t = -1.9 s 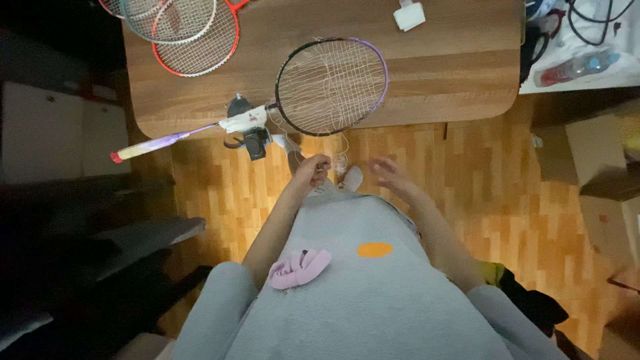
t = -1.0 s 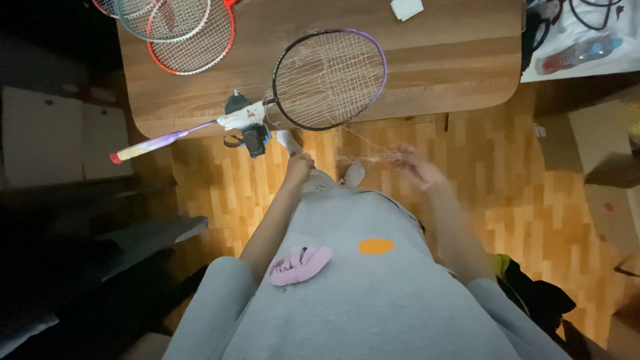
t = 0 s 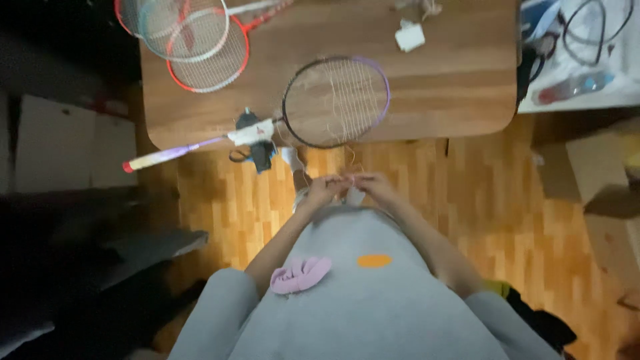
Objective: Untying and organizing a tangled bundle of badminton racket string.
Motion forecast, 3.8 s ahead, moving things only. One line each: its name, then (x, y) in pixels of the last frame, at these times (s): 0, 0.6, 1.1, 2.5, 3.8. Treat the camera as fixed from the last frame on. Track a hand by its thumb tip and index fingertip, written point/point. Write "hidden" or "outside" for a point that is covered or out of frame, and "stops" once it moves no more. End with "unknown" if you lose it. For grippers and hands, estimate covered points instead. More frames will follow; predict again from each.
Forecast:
left hand: (342, 185)/(344, 183) (348, 184)/(343, 187) (327, 177)/(322, 188) (217, 122)/(238, 136) (241, 130)/(243, 138)
right hand: (353, 185)/(349, 177) (351, 185)/(353, 183) (365, 177)/(371, 183) (388, 91)/(388, 89) outside

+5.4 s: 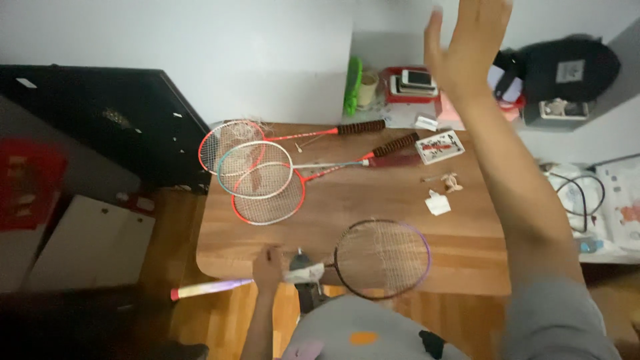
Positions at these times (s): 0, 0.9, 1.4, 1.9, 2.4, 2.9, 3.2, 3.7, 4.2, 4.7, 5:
tangled white racket string: hidden hidden hidden (371, 277) (377, 286) (359, 304) (372, 314) (403, 291) (404, 307) (372, 293) (334, 345)
left hand: (273, 249)/(278, 247) (378, 302)/(371, 273) (370, 294)/(372, 287) (371, 280)/(355, 263) (380, 292)/(376, 290) (351, 297)/(350, 300) (357, 304)/(354, 304) (344, 294)/(336, 292) (370, 312)/(372, 318) (348, 349)/(339, 332) outside

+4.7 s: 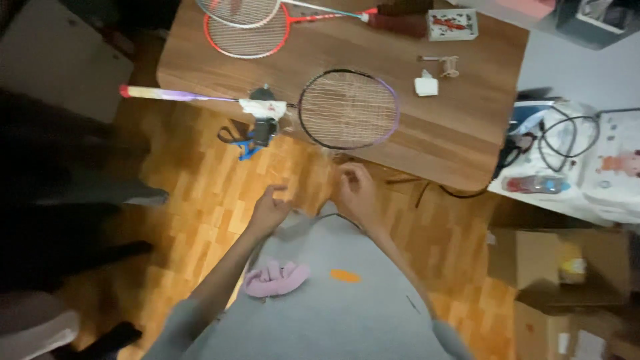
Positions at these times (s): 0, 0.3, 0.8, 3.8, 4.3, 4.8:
tangled white racket string: (330, 160) (274, 180) (304, 161) (334, 169) (340, 191) (340, 197)
left hand: (292, 206)/(289, 191) (247, 274)/(250, 268) (106, 207)/(115, 211) unknown
right hand: (341, 180)/(337, 170) (299, 108)/(292, 109) (142, 188)/(142, 192) (339, 160)/(344, 164) (347, 185)/(341, 185) (342, 198)/(342, 193)

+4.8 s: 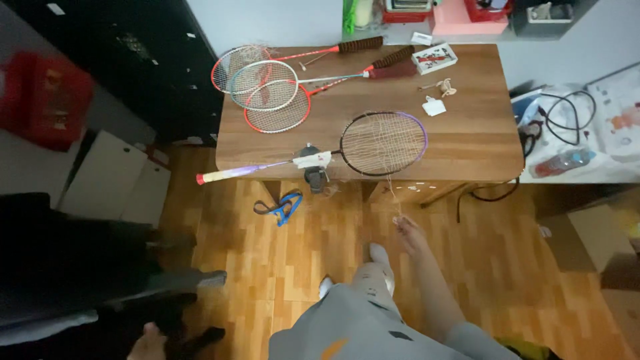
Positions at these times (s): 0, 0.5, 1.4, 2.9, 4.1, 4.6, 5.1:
tangled white racket string: (397, 220) (390, 214) (398, 203) (408, 172) (414, 177) stops
left hand: (148, 321)/(158, 336) (376, 217)/(376, 217) (402, 209)/(397, 209) (406, 175)/(405, 170) (414, 185)/(409, 177) stops
right hand: (400, 220)/(398, 216) (392, 213)/(396, 206) (402, 208)/(401, 195) (412, 173)/(411, 168) (419, 181)/(419, 179) stops

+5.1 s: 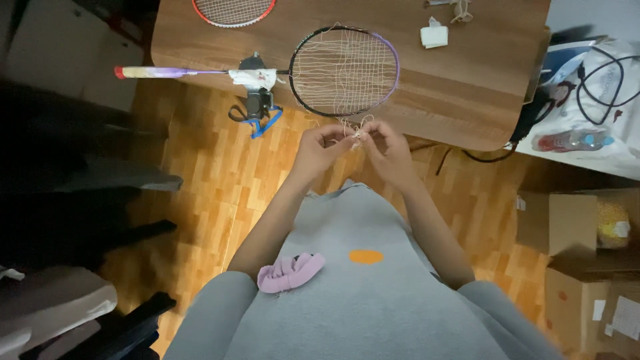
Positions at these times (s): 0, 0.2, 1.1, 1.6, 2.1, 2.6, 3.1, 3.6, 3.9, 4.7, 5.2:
tangled white racket string: (357, 134) (358, 139) (347, 146) (345, 144) (345, 144) (351, 153) (357, 158) (353, 161) (356, 156) (360, 164) (364, 195)
left hand: (356, 141)/(356, 129) (354, 141)/(353, 134) (345, 142)/(341, 151) (343, 140)/(339, 149) (341, 143)/(337, 147) (348, 148)/(340, 156) (355, 156)/(358, 152) (350, 161)/(348, 153) (336, 158)/(338, 163) (355, 162)/(361, 163) (357, 191)/(369, 186)
right hand: (361, 137)/(360, 136) (363, 136)/(363, 137) (359, 143)/(360, 137) (358, 141)/(355, 131) (358, 144)/(355, 141) (357, 150)/(359, 148) (364, 149)/(362, 153) (357, 156)/(357, 153) (368, 148)/(369, 154) (363, 173)/(364, 171) (371, 200)/(369, 189)

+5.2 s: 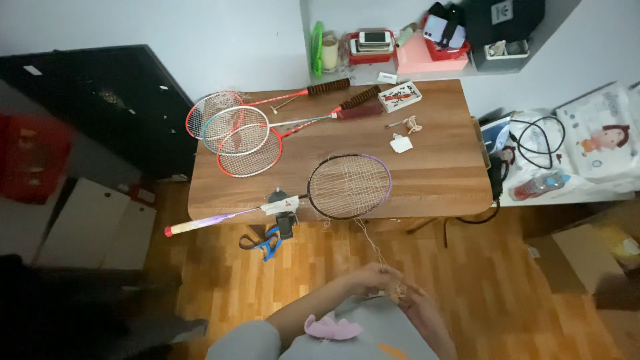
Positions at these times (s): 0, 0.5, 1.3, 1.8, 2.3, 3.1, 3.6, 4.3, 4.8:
tangled white racket string: (399, 289) (424, 277) (365, 284) (378, 283) (397, 296) (377, 286) (361, 297) (383, 319) (409, 304)
left hand: (393, 287)/(401, 279) (374, 259)/(377, 261) (380, 296)/(374, 305) (340, 298)/(342, 306) (378, 276)/(377, 275) (382, 291)/(382, 291) (363, 302)/(363, 305) (372, 295)/(380, 302) (339, 298)/(343, 307)
right hand: (407, 292)/(401, 282) (447, 285)/(446, 281) (360, 282)/(359, 290) (383, 305)/(381, 289) (390, 299)/(394, 294) (403, 274)/(405, 268) (367, 226)/(365, 230) (405, 318)/(392, 321) (423, 299)/(416, 306)

